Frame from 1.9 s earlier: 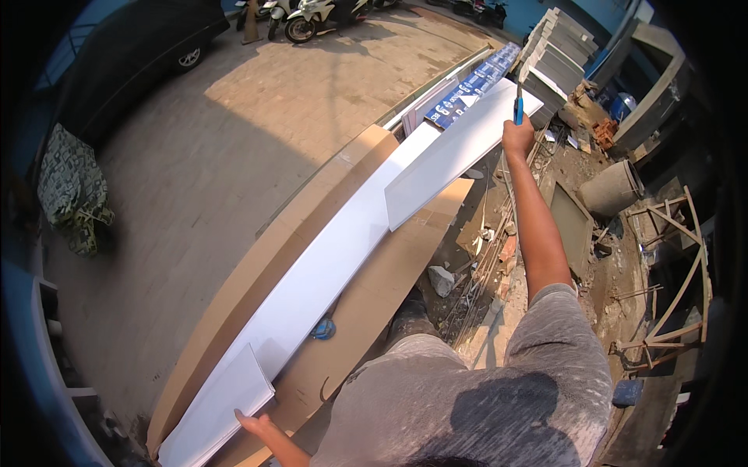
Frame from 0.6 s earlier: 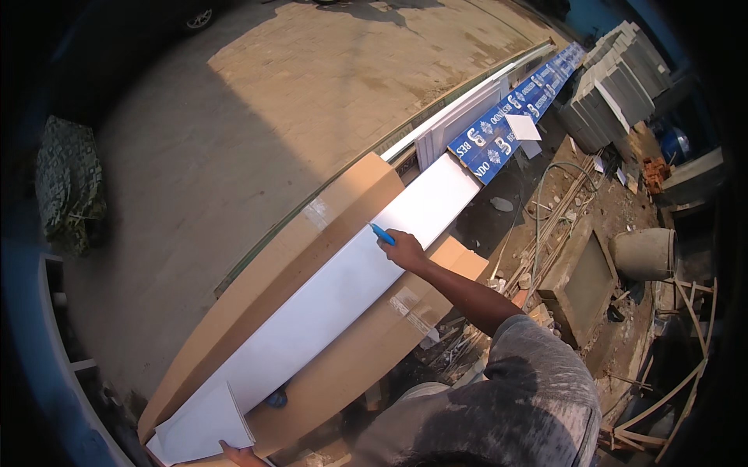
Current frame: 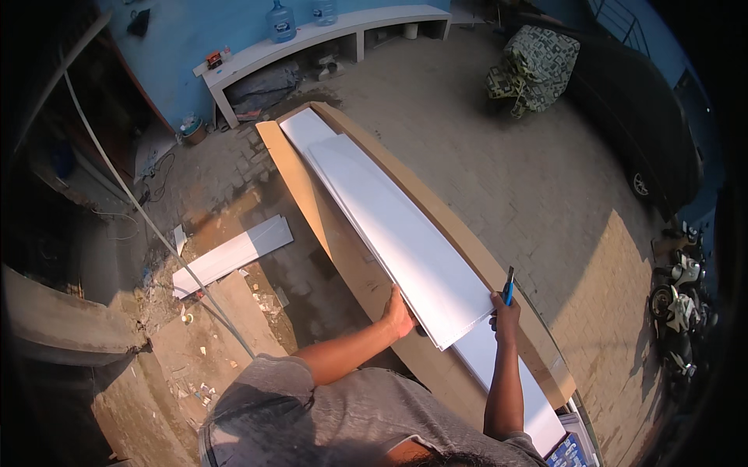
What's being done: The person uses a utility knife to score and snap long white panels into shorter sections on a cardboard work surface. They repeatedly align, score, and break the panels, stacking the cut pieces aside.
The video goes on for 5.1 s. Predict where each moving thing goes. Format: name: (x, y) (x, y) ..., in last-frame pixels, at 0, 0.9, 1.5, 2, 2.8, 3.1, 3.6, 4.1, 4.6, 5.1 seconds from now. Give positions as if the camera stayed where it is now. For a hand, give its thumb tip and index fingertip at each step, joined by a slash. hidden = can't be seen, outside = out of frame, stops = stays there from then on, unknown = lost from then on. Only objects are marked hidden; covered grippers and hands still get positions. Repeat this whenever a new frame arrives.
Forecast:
blue utility knife: (508, 288) (496, 226) (414, 225) (506, 157) hidden hidden (482, 291) (456, 248) (452, 242) (438, 261)
short white panel with wrinkled film: (397, 239) (353, 169) (315, 183) (374, 150) (379, 151) (388, 172) (357, 193) (343, 178) (339, 178) (341, 185)
short white cut panel: hidden hidden hidden (323, 201) (246, 249) (232, 251) stops
left hand: (396, 280)/(416, 283) (310, 160)/(317, 162) (299, 181)/(303, 192) (253, 190)/(256, 200) (205, 250)/(209, 258) (256, 233)/(266, 241) (326, 177)/(317, 184) (321, 169)/(308, 174) (318, 170)/(306, 176) (315, 172)/(306, 177)
right hand: (498, 292)/(498, 297) (481, 237)/(485, 232) (405, 231)/(415, 228) (496, 170)/(496, 172) (493, 167)/(496, 172) (525, 196)/(526, 201) (469, 291)/(472, 291) (443, 253)/(446, 251) (441, 247)/(443, 246) (429, 260)/(435, 261)

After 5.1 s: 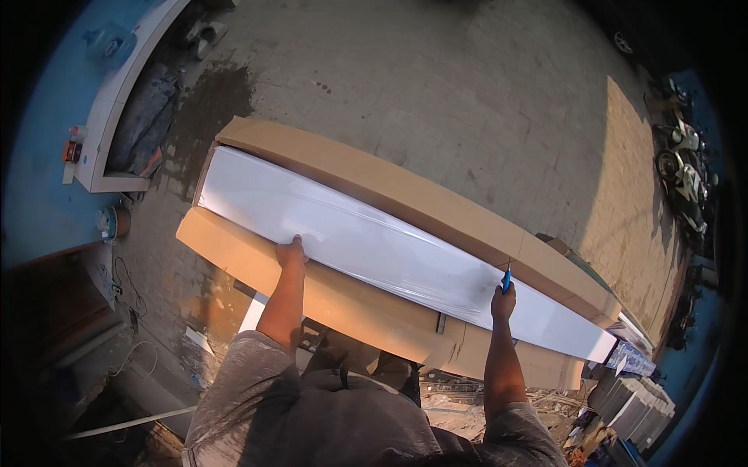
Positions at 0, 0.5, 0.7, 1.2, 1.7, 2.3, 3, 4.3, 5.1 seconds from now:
blue utility knife: (506, 280) (485, 303) (486, 302) (493, 283) (496, 278) (467, 356) (503, 317) (583, 349) (559, 335)
short white panel with wrinkled film: (345, 239) (378, 248) (412, 263) (414, 262) (403, 259) (400, 259) (369, 238) (473, 317) (366, 333)
long white panel: (543, 321) (543, 321) (543, 321) (543, 321) (543, 321) (543, 321) (511, 299) (593, 362) (502, 285)
left hand: (296, 235)/(287, 245) (366, 239)/(355, 228) (475, 271)/(478, 255) (483, 271)/(486, 258) (485, 273)/(486, 259) (481, 273)/(484, 257) (385, 265)/(383, 270) (480, 340)/(482, 319) (498, 439)/(495, 414)
right hand: (497, 284)/(502, 278) (478, 305)/(481, 300) (480, 305)/(483, 300) (490, 295)/(497, 282) (492, 295)/(497, 278) (461, 366)/(471, 354) (499, 317)/(498, 315) (576, 356)/(585, 344) (550, 340)/(551, 323)

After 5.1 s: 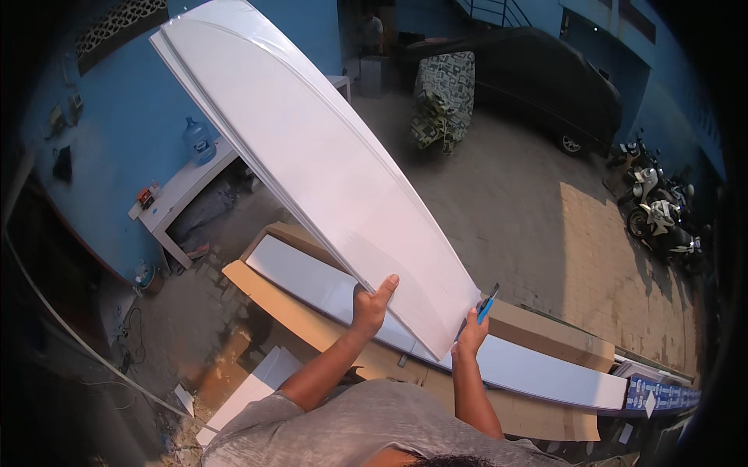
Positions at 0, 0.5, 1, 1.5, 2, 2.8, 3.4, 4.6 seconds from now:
blue utility knife: (485, 308) (452, 252) (275, 299) (245, 335) (356, 308) (648, 291) hidden (577, 143)
short white panel with wrinkled film: (327, 175) (275, 313) (243, 380) (232, 393) (277, 353) (539, 270) (559, 282) (403, 245)
long white panel: (538, 374) (538, 374) (538, 374) (538, 374) (538, 374) (493, 347) (502, 352) (322, 285)
left hand: (393, 278)/(390, 269) (250, 329)/(261, 320) (234, 407)/(238, 399) (248, 403)/(256, 407) (244, 376)/(252, 377) (423, 349)/(417, 360) (432, 348)/(425, 357) (300, 291)/(298, 300)
right hand: (474, 307)/(476, 303) (439, 264)/(445, 260) (275, 313)/(278, 312) (248, 343)/(254, 340) (345, 318)/(354, 321) (635, 299)/(635, 300) (675, 293)/(678, 297) (568, 188)/(571, 193)

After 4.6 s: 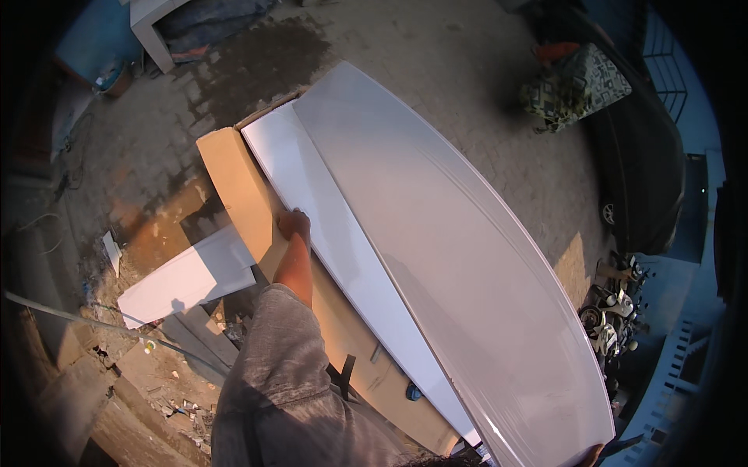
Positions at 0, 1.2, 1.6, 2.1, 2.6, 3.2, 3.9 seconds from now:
blue utility knife: (617, 448) (456, 362) (430, 355) (405, 366) (422, 361) (415, 356) (390, 387)
short white panel with wrinkled film: (462, 269) (353, 259) (394, 289) (399, 299) (396, 294) (380, 289) (382, 284)
long white panel: (339, 251) (478, 392) stops
left hand: (297, 209)/(287, 217) (289, 216)/(284, 213) (418, 317)/(422, 310) (426, 331)/(433, 324) (427, 329)/(431, 322) (427, 333)/(429, 323) (422, 323)/(431, 312)
right hand: (589, 456)/(589, 446) (450, 361)/(449, 363) (428, 353)/(427, 353) (404, 365)/(400, 362) (419, 363)/(423, 360) (410, 365)/(417, 355) (387, 395)/(391, 391)

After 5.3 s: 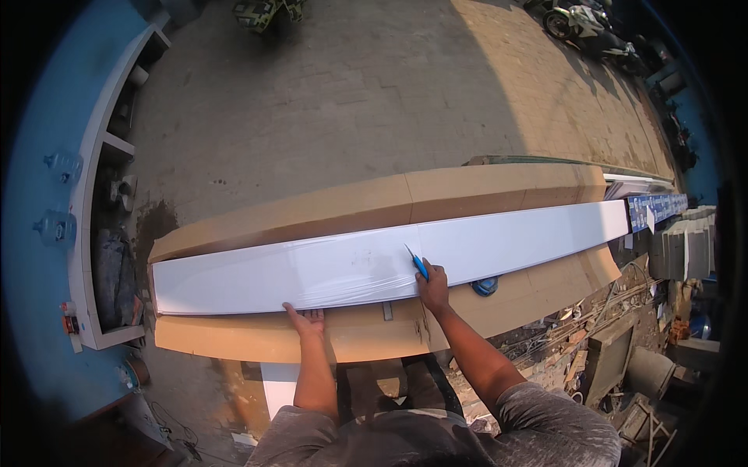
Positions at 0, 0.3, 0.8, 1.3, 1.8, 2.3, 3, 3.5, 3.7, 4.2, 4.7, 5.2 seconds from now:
blue utility knife: (418, 265) (499, 285) (502, 273) (483, 284) (486, 272) (498, 268) (589, 238) (453, 236) (430, 250) (454, 216) (214, 384) (228, 396)
short white panel with wrinkled film: (286, 274) (298, 268) (301, 265) (298, 267) (298, 268) (307, 264) (307, 245) hidden (40, 301) (196, 403) (261, 426) (266, 425)
long white panel: (450, 251) (464, 256) (462, 252) (452, 252) (452, 248) (455, 246) (579, 233) (441, 244) stops
left hand: (286, 299)/(301, 300) (282, 295)/(296, 291) (275, 288)/(283, 288) (288, 285)/(294, 286) (289, 283)/(297, 286) (284, 285)/(296, 285) (257, 293)/(268, 276) (211, 392)/(188, 351) outside/(162, 445) (207, 451)/(205, 414) (279, 433)/(284, 426) (286, 418)/(296, 416)
right hand: (427, 276)/(433, 262) (487, 282)/(490, 280) (496, 270)/(492, 266) (479, 275)/(476, 276) (481, 267)/(478, 269) (497, 265)/(491, 262) (579, 258)/(575, 249) (451, 241)/(452, 235) (425, 257)/(416, 249) (423, 257)/(428, 223) (226, 391)/(221, 384) (234, 399)/(233, 396)

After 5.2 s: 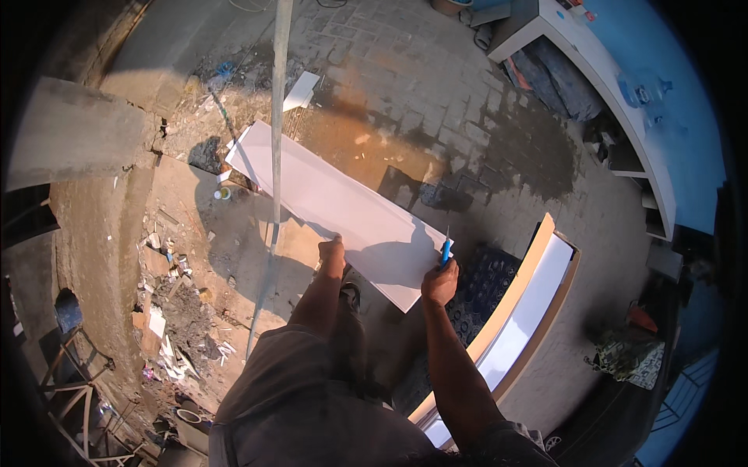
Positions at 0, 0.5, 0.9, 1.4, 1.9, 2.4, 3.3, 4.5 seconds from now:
blue utility knife: (445, 252) (491, 308) (476, 462) outside outside outside hidden outside
short white panel with wrinkled film: (348, 218) (386, 252) (495, 366) outside outside outside outside (516, 377)
long white panel: (439, 432) (439, 432) (439, 432) (439, 432) (427, 446) (440, 432) (490, 362) outside
left hand: (336, 231)/(332, 241) (311, 208)/(321, 209) (466, 293)/(468, 286) (470, 410)/(462, 402) (428, 416)/(430, 404) (461, 368)/(458, 360) (491, 312)/(482, 307) (524, 298)/(520, 293)
right hand: (439, 263)/(443, 262) (472, 325)/(483, 320) (462, 462)/(468, 456) outside outside outside outside outside

